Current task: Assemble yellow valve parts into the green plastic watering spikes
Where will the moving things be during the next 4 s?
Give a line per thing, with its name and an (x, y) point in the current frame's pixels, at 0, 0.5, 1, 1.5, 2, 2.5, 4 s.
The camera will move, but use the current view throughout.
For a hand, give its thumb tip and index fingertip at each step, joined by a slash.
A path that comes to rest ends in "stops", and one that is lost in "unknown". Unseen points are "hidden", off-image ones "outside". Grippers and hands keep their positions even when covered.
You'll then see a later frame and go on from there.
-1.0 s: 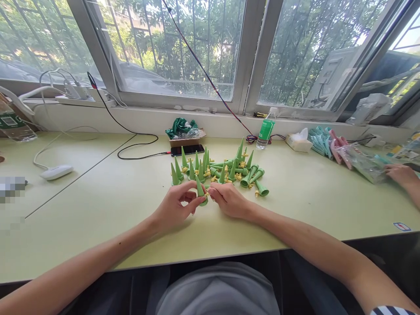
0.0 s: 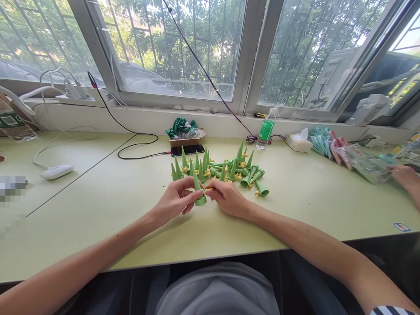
left hand: (205, 191)/(203, 192) (207, 199)/(201, 198) (206, 200)/(203, 200) (204, 194)/(201, 193) (205, 194)/(204, 191) (206, 204)/(205, 202) (205, 196)/(204, 195)
right hand: (206, 191)/(208, 195) (206, 192)/(216, 201) (206, 188)/(216, 203) (206, 186)/(212, 201) (207, 191)/(215, 200) (207, 187)/(219, 203) (207, 191)/(213, 202)

